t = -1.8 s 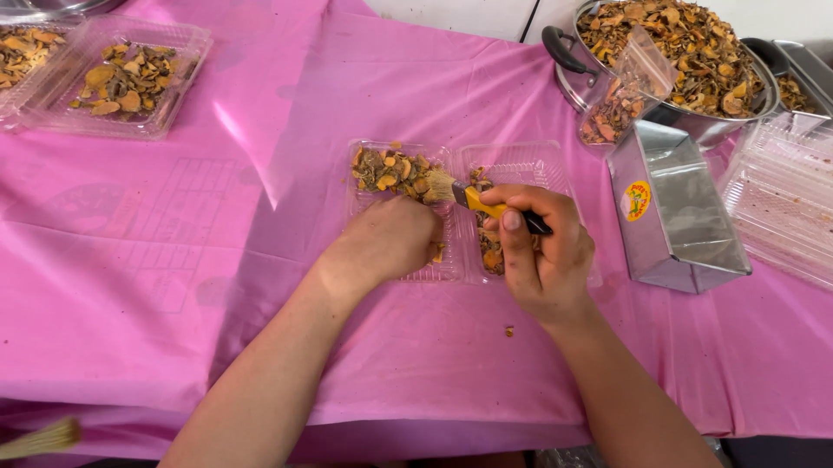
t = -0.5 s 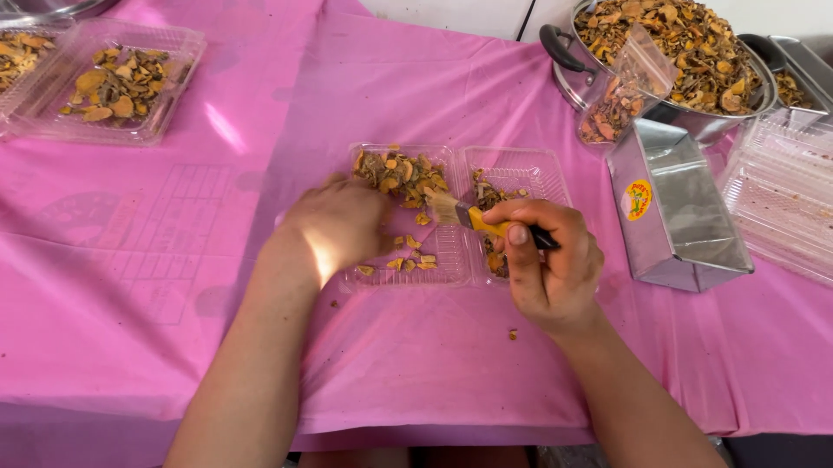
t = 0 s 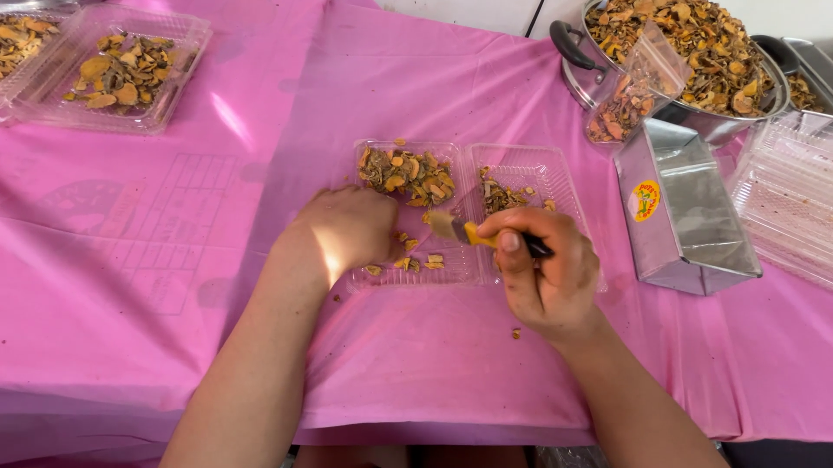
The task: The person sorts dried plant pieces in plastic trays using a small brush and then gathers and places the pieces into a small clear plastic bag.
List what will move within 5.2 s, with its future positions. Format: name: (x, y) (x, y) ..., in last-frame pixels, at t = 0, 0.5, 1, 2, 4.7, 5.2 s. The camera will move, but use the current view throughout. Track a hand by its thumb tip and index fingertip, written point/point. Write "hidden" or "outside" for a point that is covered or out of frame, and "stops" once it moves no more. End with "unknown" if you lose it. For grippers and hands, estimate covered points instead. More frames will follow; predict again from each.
yellow-handled brush: (483, 237) (479, 239) (495, 220) (498, 218) (513, 231) (513, 231)
clear clamshell tray of dried pieces: hidden hidden hidden (828, 431) hidden (825, 327)
left hand: (399, 253)/(384, 238) (407, 256)/(401, 251) (402, 182)/(409, 173) (393, 146)/(398, 126) unknown
right hand: (510, 233)/(506, 223) (513, 230)/(508, 222) (552, 234)/(541, 218) (476, 269)/(476, 248) unknown

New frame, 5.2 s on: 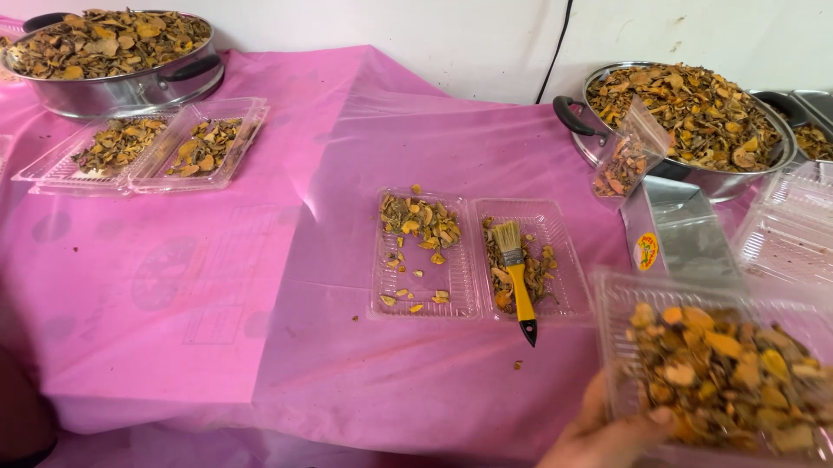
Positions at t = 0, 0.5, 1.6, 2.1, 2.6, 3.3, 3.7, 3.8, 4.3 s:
clear clamshell tray of dried pieces: (800, 383) (600, 202) (435, 94) (460, 118) (466, 123) stops
left hand: (660, 406)/(647, 344) (502, 182)/(494, 158) (407, 100)/(378, 118) (433, 119)/(405, 145) (456, 126)/(444, 145) (391, 187)/(389, 176) (388, 202)/(382, 192) (390, 202)/(383, 194) (379, 197)/(376, 197)

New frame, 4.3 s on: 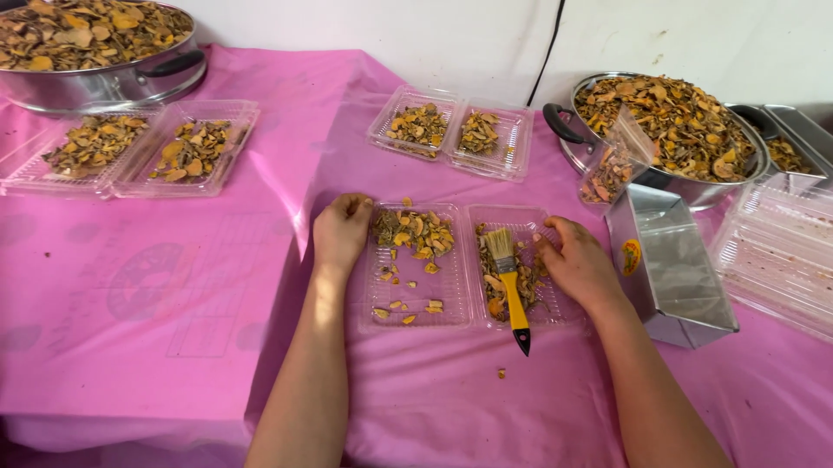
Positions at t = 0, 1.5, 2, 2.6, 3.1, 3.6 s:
left hand: (372, 202)/(369, 202) (374, 207)/(369, 200) (384, 208)/(378, 200) (385, 207)/(374, 201) (385, 208)/(369, 204) (382, 219)/(368, 212)
right hand: (537, 241)/(546, 225) (543, 234)/(553, 216) (537, 246)/(546, 226) (538, 249)/(544, 228) (502, 207)/(507, 189) (504, 165)/(510, 161)

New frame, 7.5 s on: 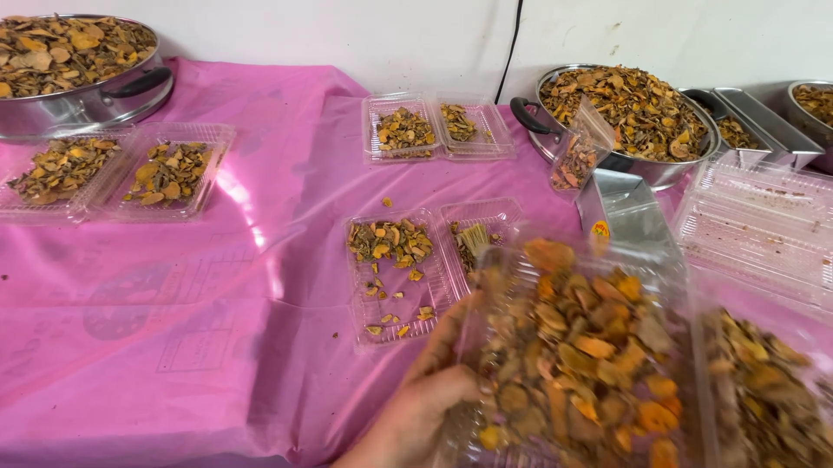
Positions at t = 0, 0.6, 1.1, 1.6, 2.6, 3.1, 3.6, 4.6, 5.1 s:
clear clamshell tray of dried pieces: (696, 377) (547, 283) (486, 160) (432, 126) (342, 74) (284, 55) (287, 76) (283, 90) (285, 85)
left hand: (491, 394)/(492, 297) (390, 279)/(415, 200) (256, 155)/(345, 152) (377, 130)/(369, 138) (294, 98)/(299, 96) (251, 69)/(251, 73) (257, 86)/(252, 91) (247, 121)/(262, 121) (242, 136)/(256, 124)
right hand: outside/(829, 394) (697, 346)/(690, 273) (615, 213)/(636, 164) (541, 173)/(580, 132) (556, 174)/(556, 147) (568, 211)/(575, 168) (544, 224)/(560, 170) (540, 237)/(562, 176) (529, 239)/(551, 180)

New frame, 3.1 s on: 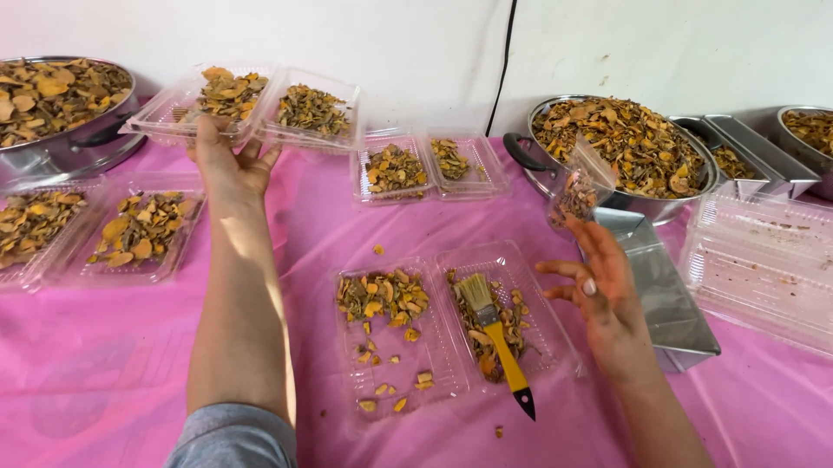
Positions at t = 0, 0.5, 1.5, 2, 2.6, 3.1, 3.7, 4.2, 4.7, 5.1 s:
yellow-handled brush: (497, 339) (497, 339) (497, 339) (497, 339) (497, 339) (497, 339) (511, 355) (515, 300) (524, 321) (522, 348)
clear clamshell tray of dried pieces: (264, 107) (269, 124) (266, 135) (268, 129) (229, 137) stops
small dried orange slice: (377, 250) (377, 250) (377, 250) (377, 250) (377, 250) (377, 250) (377, 250) (380, 257) (384, 265) (418, 280)
left hand: (229, 119)/(231, 120) (238, 131)/(233, 136) (229, 165)/(246, 162) (223, 181)/(240, 166) (302, 160)/(257, 158) (322, 307)/(316, 284) (347, 265)/(346, 252) (371, 242)/(371, 240) (377, 270)/(387, 253) (412, 287)/(416, 250)
right hand: (588, 278)/(588, 221) (562, 294)/(573, 225) (557, 309)/(576, 234) (545, 309)/(563, 236) (535, 312)/(553, 249) (535, 317)/(532, 291) (487, 361)/(497, 332) (514, 329)/(506, 305) (515, 330)/(519, 324) (518, 344)/(515, 334)

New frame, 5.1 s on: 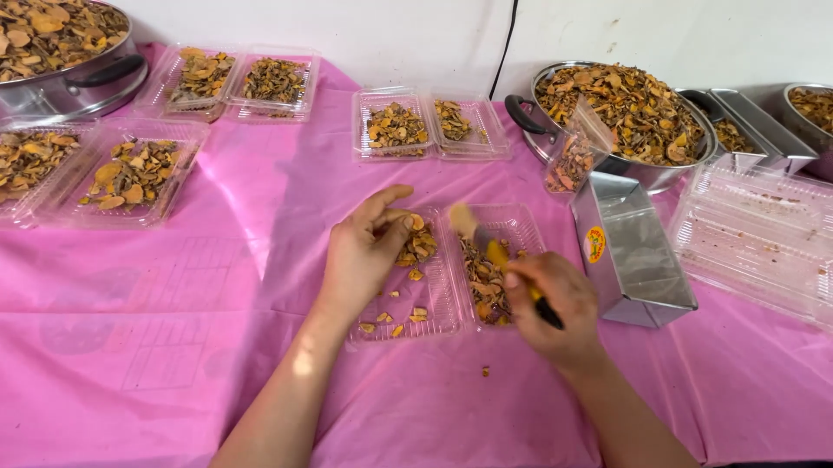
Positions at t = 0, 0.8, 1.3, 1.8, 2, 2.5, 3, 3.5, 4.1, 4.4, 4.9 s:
yellow-handled brush: (504, 263) (505, 244) (519, 224) (515, 227) (513, 229) (502, 238) (499, 270) (489, 294) (511, 262) (516, 256) (520, 237)
clear clamshell tray of dried pieces: (452, 270) (452, 270) (452, 270) (414, 252) stops
dried tan plant slice: hidden hidden hidden hidden hidden hidden (428, 233) (429, 226) (429, 222) (406, 213) hidden
left hand: (407, 229)/(413, 192) (364, 220)/(364, 201) (349, 248)/(343, 223) (334, 217)/(325, 201) (434, 263)/(430, 245) (434, 271)/(432, 263) (423, 249)/(430, 226) (419, 238)/(423, 211) (422, 237)/(428, 210) (399, 228)/(401, 199) (439, 261)/(447, 244)
right hand: (504, 278)/(502, 269) (517, 259)/(517, 250) (520, 247)/(519, 230) (514, 246)/(511, 232) (511, 252)/(510, 235) (501, 259)/(497, 246) (517, 297)/(509, 278) (501, 297)/(495, 301) (535, 286)/(527, 269) (539, 277)/(532, 260) (526, 257)/(531, 240)

